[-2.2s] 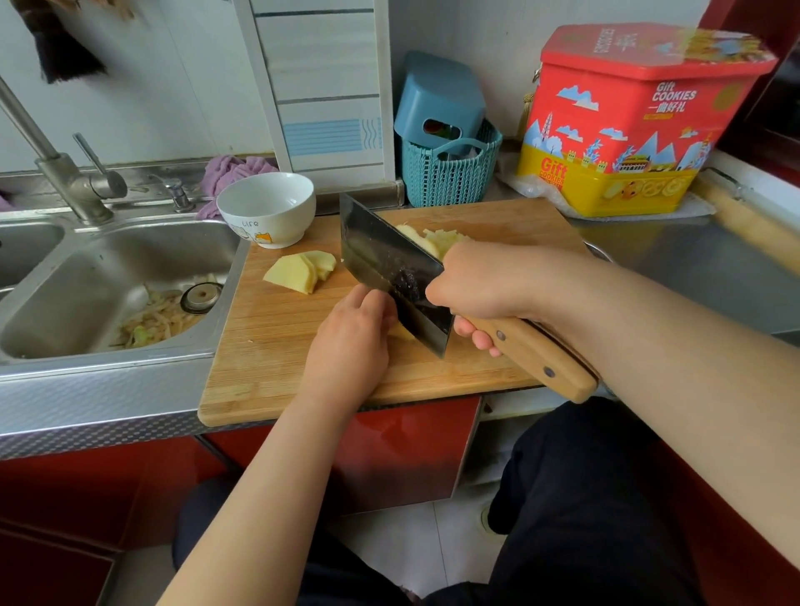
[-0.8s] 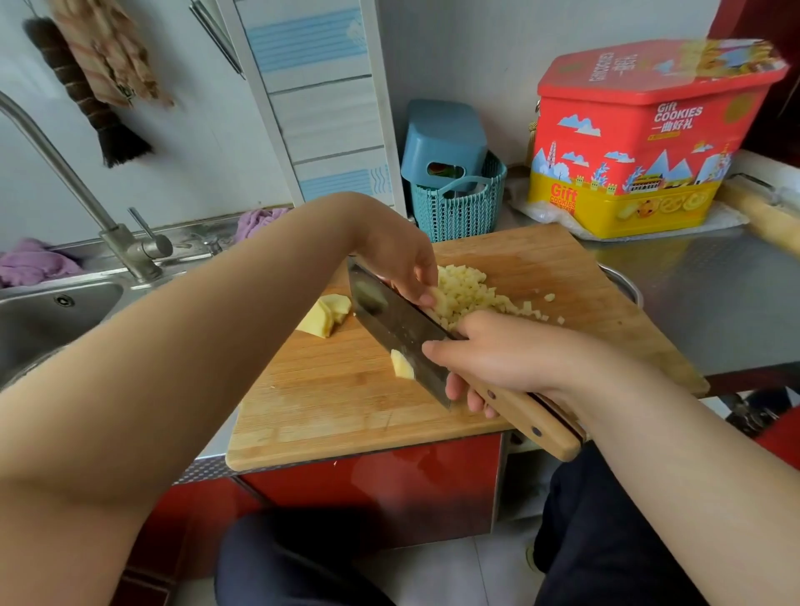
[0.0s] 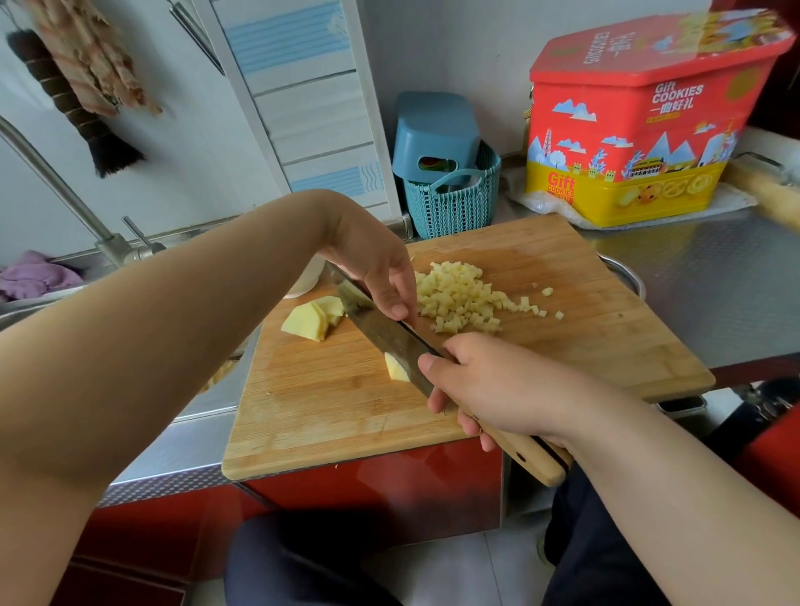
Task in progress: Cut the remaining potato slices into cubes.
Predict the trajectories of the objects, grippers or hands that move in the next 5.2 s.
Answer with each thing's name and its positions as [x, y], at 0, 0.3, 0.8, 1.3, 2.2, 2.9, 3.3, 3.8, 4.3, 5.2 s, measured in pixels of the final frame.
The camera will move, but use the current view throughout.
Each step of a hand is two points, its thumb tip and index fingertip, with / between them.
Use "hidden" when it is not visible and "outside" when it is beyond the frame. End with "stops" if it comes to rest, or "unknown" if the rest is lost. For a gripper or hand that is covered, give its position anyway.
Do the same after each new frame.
cleaver with wooden handle: [412, 352] [402, 355] [399, 370] [394, 385] [466, 280] [486, 283] [486, 282] [483, 286] [511, 276] [452, 321]
bunch of potato strips: [395, 367] [395, 367] [398, 362] [395, 362] [409, 368] [434, 372] [416, 353] [428, 352] [389, 380] [391, 363]
left hand: [403, 324]/[413, 332] [398, 335]/[411, 337] [396, 352]/[388, 334] [404, 347]/[402, 334] [403, 409]/[412, 328] [448, 385]/[451, 358] [434, 348]/[409, 336] [444, 356]/[433, 331] [427, 339]/[436, 329] [415, 396]/[389, 314]
right hand: [413, 354]/[425, 383] [402, 368]/[420, 388] [393, 383]/[416, 367] [378, 396]/[408, 370] [482, 277]/[489, 281] [504, 282]/[509, 285] [506, 283]/[508, 282] [504, 288]/[507, 287] [536, 280]/[538, 275] [469, 319]/[476, 315]

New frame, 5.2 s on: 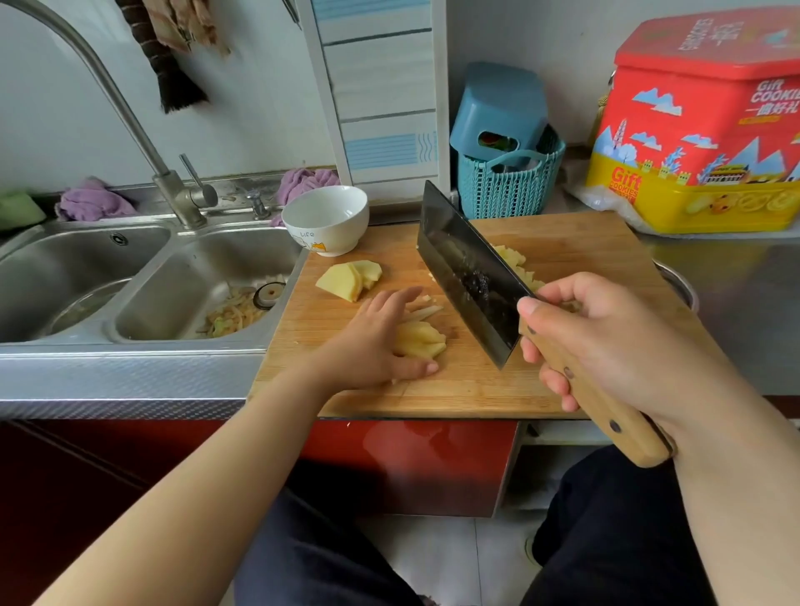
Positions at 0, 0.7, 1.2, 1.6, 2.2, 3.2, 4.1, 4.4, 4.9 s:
cleaver with wooden handle: [494, 297] [483, 306] [460, 308] [468, 305] [476, 297] [466, 291] [457, 309] [478, 296] [456, 307]
left hand: [439, 369]/[424, 285] [427, 366]/[399, 288] [434, 350]/[414, 290] [444, 340]/[413, 295] [435, 345]/[418, 314] [428, 319]/[417, 314] [434, 330]/[414, 317] stops
right hand: [513, 297]/[519, 295] [498, 303]/[495, 322] [474, 306]/[476, 333] [480, 304]/[484, 325] [497, 301]/[488, 284] [493, 300]/[501, 309] [481, 317]/[482, 321] [506, 310]/[510, 323] [481, 314]/[495, 330]

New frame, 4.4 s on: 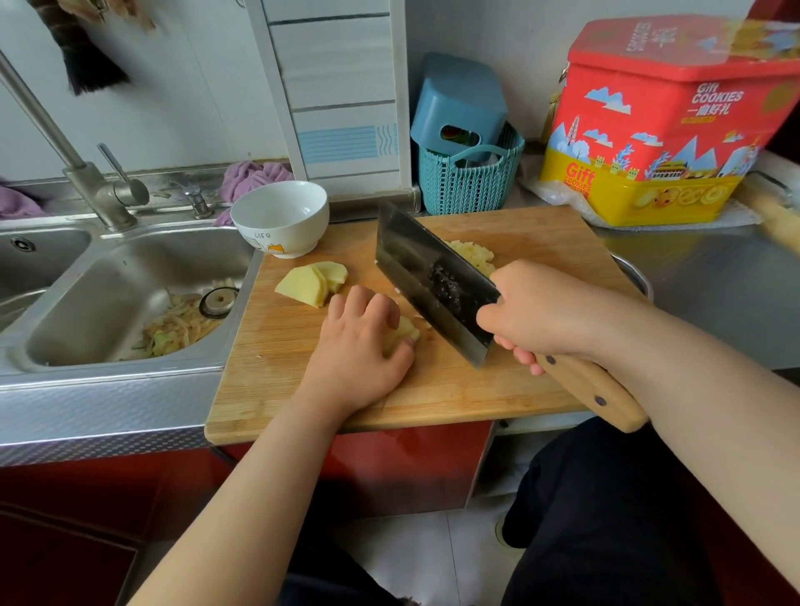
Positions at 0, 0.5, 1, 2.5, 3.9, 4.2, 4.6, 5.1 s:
cleaver with wooden handle: [459, 297] [439, 311] [453, 309] [449, 309] [443, 310] [426, 315] [417, 316] [442, 317]
bunch of potato strips: [402, 332] [403, 337] [395, 338] [394, 340] [396, 347] stops
left hand: [410, 340]/[390, 323] [407, 338]/[386, 324] [411, 341]/[390, 323] [402, 345]/[385, 329] [392, 339]/[379, 326] [380, 336]/[373, 332] stops
right hand: [489, 311]/[494, 325] [464, 316]/[481, 334] [482, 317]/[489, 328] [481, 314]/[485, 322] [479, 315]/[491, 336] [459, 313]/[473, 333] [446, 320]/[457, 344] [469, 327]/[481, 331]

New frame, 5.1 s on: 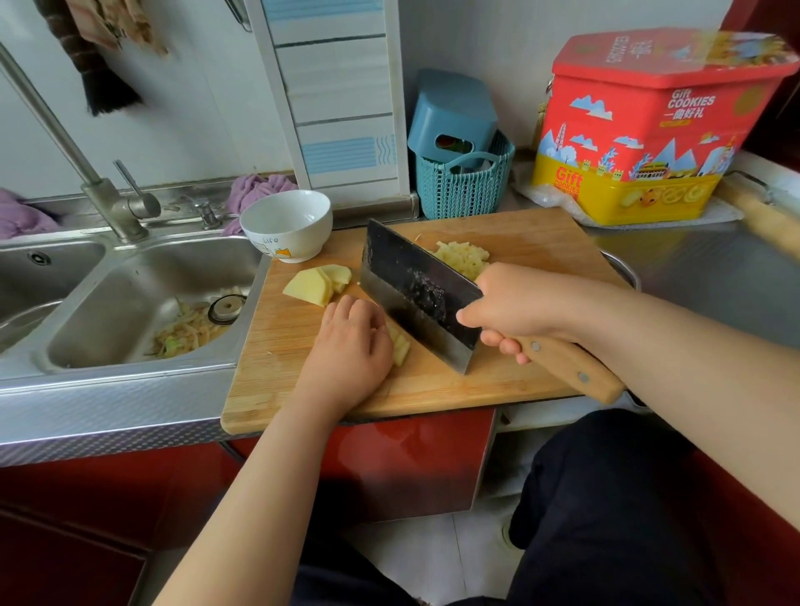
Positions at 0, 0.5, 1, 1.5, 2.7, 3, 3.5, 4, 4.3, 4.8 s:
cleaver with wooden handle: [441, 307] [417, 311] [409, 312] [423, 299] [426, 303] [410, 317] [407, 323] [419, 315] [408, 326] [421, 326]
bunch of potato strips: [398, 345] [397, 348] [395, 349] [389, 349] [386, 353] [387, 358] stops
left hand: [380, 326]/[378, 327] [380, 334]/[378, 332] [381, 334]/[377, 332] [378, 332]/[378, 332] [374, 332]/[370, 333] [373, 337]/[370, 338] [373, 342]/[368, 343] stops
right hand: [466, 316]/[478, 320] [443, 310]/[461, 329] [438, 320]/[453, 337] [450, 305]/[469, 326] [449, 311]/[472, 324] [439, 315]/[462, 335] [436, 329]/[448, 337] [441, 317]/[471, 332] [432, 325]/[454, 336] [441, 334]/[466, 332]

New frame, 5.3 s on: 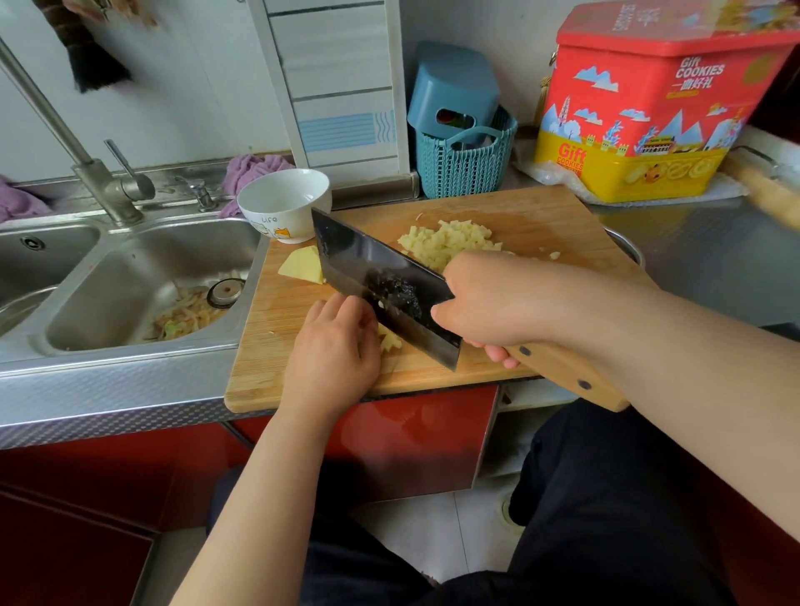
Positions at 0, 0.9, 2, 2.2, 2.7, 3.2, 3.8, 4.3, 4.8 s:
cleaver with wooden handle: [415, 300] [416, 296] [388, 304] [384, 304] [401, 299] [417, 297] [459, 268] [454, 271] [449, 278]
bunch of potato strips: [389, 339] [384, 343] [386, 348] [386, 347] [377, 340] [387, 329] [398, 317] stops
left hand: [369, 323]/[367, 323] [366, 321]/[366, 321] [371, 337]/[365, 341] [370, 337]/[366, 340] [395, 341]/[373, 300] [385, 323]/[383, 307] [389, 289]/[389, 265] [376, 295]/[370, 291] [337, 294]/[350, 277]
right hand: [444, 300]/[467, 310] [440, 303]/[456, 308] [418, 306]/[429, 324] [408, 309]/[427, 326] [427, 307]/[427, 304] [436, 311]/[442, 319] [466, 284]/[475, 278] [463, 283]/[464, 280] [460, 291]/[468, 302]

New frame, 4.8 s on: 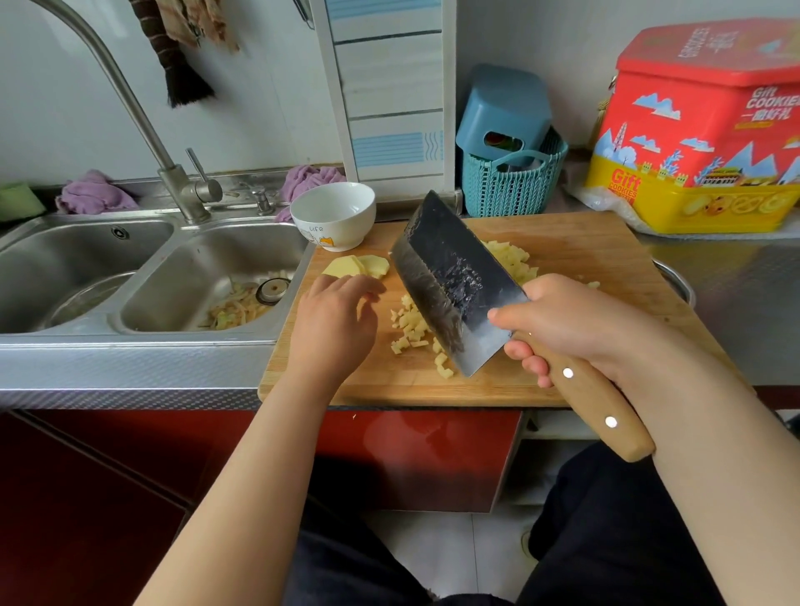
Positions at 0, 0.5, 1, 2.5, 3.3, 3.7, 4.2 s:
cleaver with wooden handle: [475, 300] [431, 331] [452, 326] [565, 289] [608, 312] [657, 303] [617, 262]
bunch of potato strips: [416, 332] hidden hidden [546, 263] [542, 251] hidden hidden
left hand: [368, 304]/[382, 290] [323, 310]/[335, 280] [327, 305]/[337, 276] [547, 276]/[578, 233] [514, 254]/[532, 239] [489, 238]/[491, 224] [475, 236]/[501, 230]
right hand: [485, 314]/[492, 326] [448, 344]/[458, 343] [469, 333]/[485, 330] [554, 310]/[594, 286] [611, 350]/[662, 319] [657, 346]/[726, 330] [610, 291]/[647, 280]

